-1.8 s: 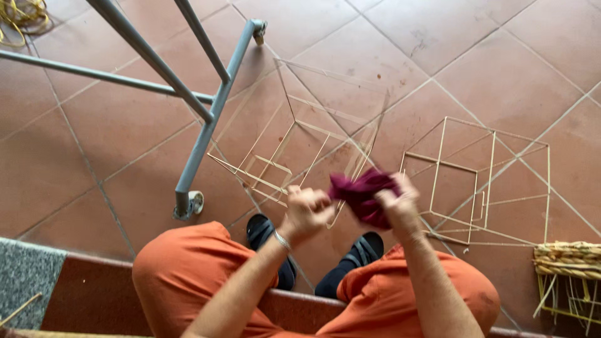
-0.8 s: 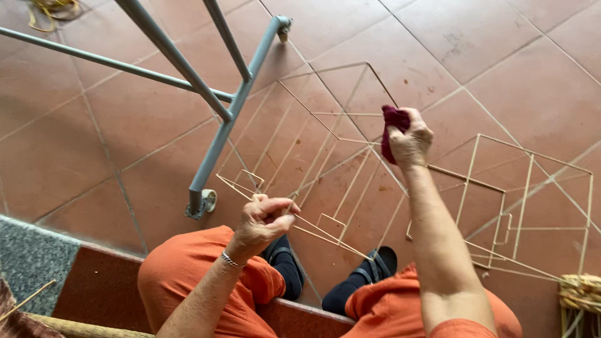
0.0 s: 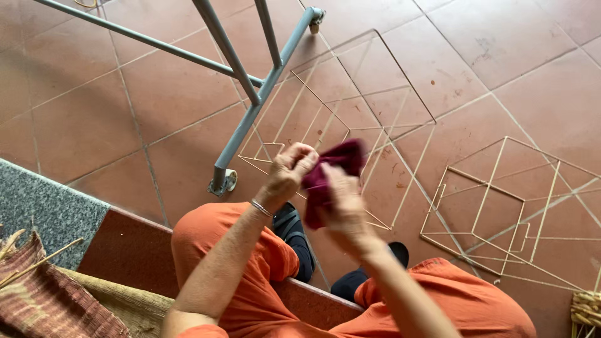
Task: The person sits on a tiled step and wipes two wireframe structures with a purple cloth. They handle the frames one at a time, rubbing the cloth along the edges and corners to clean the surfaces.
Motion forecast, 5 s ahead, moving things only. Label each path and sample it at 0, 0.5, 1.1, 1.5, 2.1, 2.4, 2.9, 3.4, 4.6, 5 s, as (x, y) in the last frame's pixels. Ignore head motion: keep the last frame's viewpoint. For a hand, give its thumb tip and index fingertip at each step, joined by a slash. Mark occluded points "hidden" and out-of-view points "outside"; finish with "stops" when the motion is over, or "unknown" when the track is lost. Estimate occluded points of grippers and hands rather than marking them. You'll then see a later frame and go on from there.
purple cloth: (331, 177) (346, 183) (376, 200) (377, 207) (391, 202) (377, 202) (404, 144) (406, 154) (428, 159) (396, 172)
large gold wire frame: (340, 131) (328, 113) (326, 120) (326, 117) (345, 134) (334, 142) (340, 142) (347, 140) stops
grey metal wheeled rack: (263, 84) (263, 84) (263, 84) (263, 84) (263, 84) (263, 84) (263, 84) (250, 73) (183, 83) (145, 64)
left hand: (312, 155)/(314, 157) (285, 137)/(287, 140) (276, 134)/(283, 140) (268, 128)/(275, 139) (285, 139)/(269, 121) (345, 205)/(331, 202) (345, 215)/(337, 208) (235, 142)/(227, 137) (171, 161)/(157, 157) (277, 131)/(283, 127)
right hand: (326, 199)/(333, 166) (350, 210)/(342, 195) (370, 207)/(376, 184) (386, 204)/(385, 188) (387, 198)/(396, 186) (373, 197)/(380, 184) (399, 138)/(410, 126) (399, 149)/(412, 134) (424, 153)/(438, 139) (386, 176)/(395, 160)

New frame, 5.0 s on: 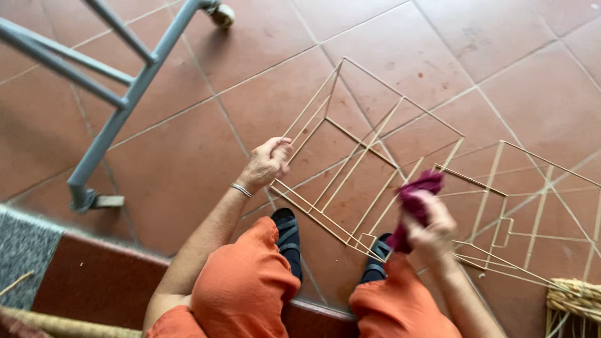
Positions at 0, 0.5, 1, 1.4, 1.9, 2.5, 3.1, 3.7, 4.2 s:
purple cloth: (416, 202) (431, 150) (385, 245) (435, 198) (395, 201) (395, 207) stops
large gold wire frame: (364, 158) (351, 160) (356, 163) (377, 119) (387, 121) (381, 123) (387, 124) (387, 117) (388, 117)
left hand: (281, 148)/(287, 143) (267, 145)/(272, 146) (269, 142)/(273, 143) (318, 122)/(324, 127) (354, 149)/(360, 159) (356, 164)/(356, 169) (355, 168)/(356, 175) (353, 177)/(352, 181) (349, 179)/(350, 181)
right hand: (404, 205)/(414, 189) (428, 142)/(436, 135) (374, 255)/(373, 240) (424, 201)/(427, 183) (385, 224)/(383, 201) (385, 231)/(386, 210) (389, 233)/(388, 213) stops

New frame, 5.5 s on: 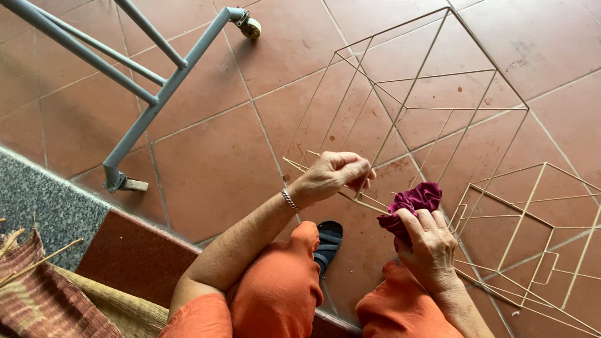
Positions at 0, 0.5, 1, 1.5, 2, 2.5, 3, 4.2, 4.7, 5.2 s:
purple cloth: (410, 207) (384, 176) (496, 198) (363, 207) (430, 225) (404, 221) (386, 217) (376, 222) (453, 200) (366, 207)
large gold wire frame: (411, 115) (400, 104) (398, 126) (414, 125) (370, 115) (347, 118) (422, 134) (408, 128) (393, 132) (387, 122)
left hand: (364, 166)/(371, 174) (375, 157)/(374, 158) (383, 94)/(391, 105) (375, 58)/(390, 77) (293, 59)/(307, 80) (245, 67)/(257, 80) (358, 160)/(353, 136) (359, 219)/(359, 202) (361, 187)/(343, 190) (366, 187)/(347, 190)
right hand: (399, 236)/(400, 211) (382, 185)/(388, 155) (478, 207)/(503, 201) (365, 229)/(359, 203) (435, 220)/(437, 211) (411, 211)/(403, 198) (385, 205)/(384, 195) (378, 208)/(372, 204) (471, 191)/(467, 179) (360, 202)/(361, 194)

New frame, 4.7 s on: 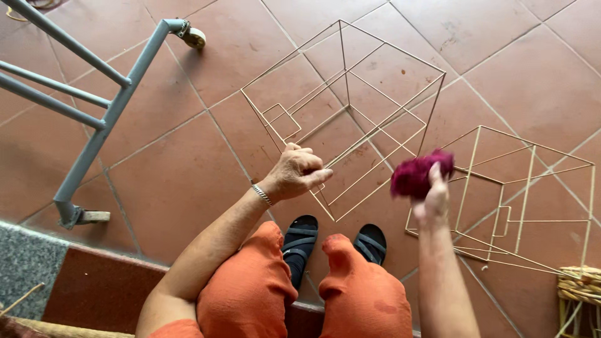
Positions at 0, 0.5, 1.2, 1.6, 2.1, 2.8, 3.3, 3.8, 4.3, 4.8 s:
purple cloth: (420, 176) (341, 196) (356, 187) (400, 222) (436, 204) (435, 202) (451, 238) (418, 214) (504, 252) (472, 164)
large gold wire frame: (346, 117) (343, 110) (349, 107) (285, 108) (234, 101) (229, 103) stops
small gold wire frame: (502, 199) (502, 199) (502, 199) (502, 199) (502, 199) (438, 174) (409, 184) (396, 157) (404, 156) (408, 151)
left hand: (330, 177)/(313, 182) (335, 176)/(318, 182) (337, 177)/(324, 183) (275, 165)/(264, 169) (254, 160)/(250, 142) (399, 172)/(397, 167) (439, 233)/(456, 224) (405, 215)/(409, 194) (414, 231)/(407, 226) (412, 244)/(397, 235)
right hand: (433, 164)/(429, 153) (335, 192)/(334, 184) (355, 180)/(356, 172) (409, 213)/(407, 207) (431, 204)/(450, 190) (446, 191)/(448, 181) (427, 196)/(425, 190) (423, 207)/(436, 202) (538, 254)/(523, 233) (481, 152)/(490, 150)

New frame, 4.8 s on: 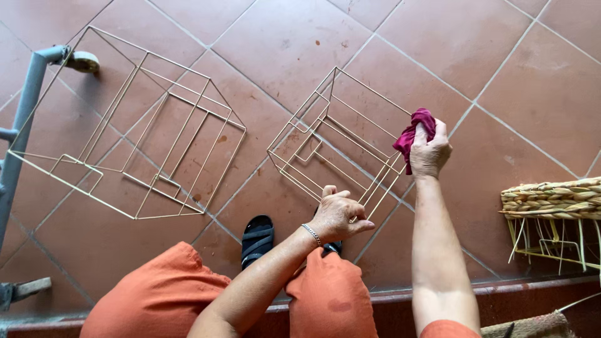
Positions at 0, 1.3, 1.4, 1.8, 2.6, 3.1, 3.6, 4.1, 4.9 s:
purple cloth: (414, 136) (476, 152) (454, 152) (367, 148) (367, 151) (379, 152) (346, 157) (351, 143) (358, 202)
small gold wire frame: (343, 143) (394, 159) (392, 160) (391, 157) (388, 157) (391, 158) stops
left hand: (372, 230)/(357, 225) (333, 182)/(340, 182) (332, 181)/(339, 182) (331, 180)/(337, 182) (332, 181)/(337, 186) (336, 180)/(337, 181) (342, 196)/(342, 176) (344, 201)/(339, 179) (339, 186)/(345, 175)
right hand: (419, 123)/(427, 119) (459, 154)/(471, 144) (433, 157)/(444, 147) (353, 164)/(355, 143) (367, 160)/(363, 146) (377, 161)/(382, 152) (327, 177)/(330, 166) (333, 152)/(335, 148) (342, 210)/(345, 195)

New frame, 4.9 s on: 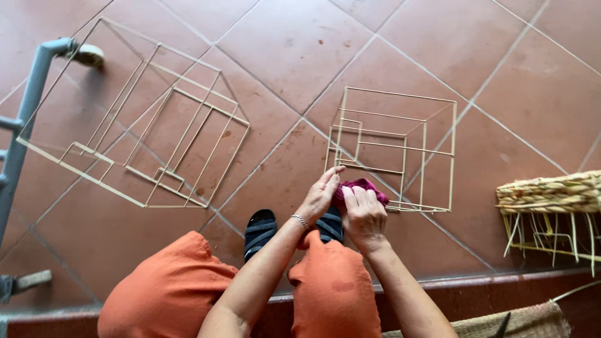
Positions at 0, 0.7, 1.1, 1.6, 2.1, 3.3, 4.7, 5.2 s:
purple cloth: (360, 192) (392, 198) (393, 197) (446, 202) (437, 215) (462, 176) (437, 232) (441, 201)
small gold wire frame: (393, 150) (391, 148) (394, 148) (387, 152) (419, 136) (391, 165) (391, 170) (387, 170)
left hand: (340, 179)/(345, 169) (337, 172)/(345, 164) (339, 173)/(344, 163) (337, 133)/(335, 129) (332, 136)/(348, 145) (335, 174)/(339, 192) (326, 171)/(331, 165) (321, 167)/(325, 159)
right hand: (344, 200)/(347, 186) (387, 203)/(384, 192) (390, 198)/(387, 187) (449, 193)/(455, 184) (437, 210)/(448, 199) (434, 178)/(435, 164) (443, 217)/(447, 205) (447, 185)/(453, 185)

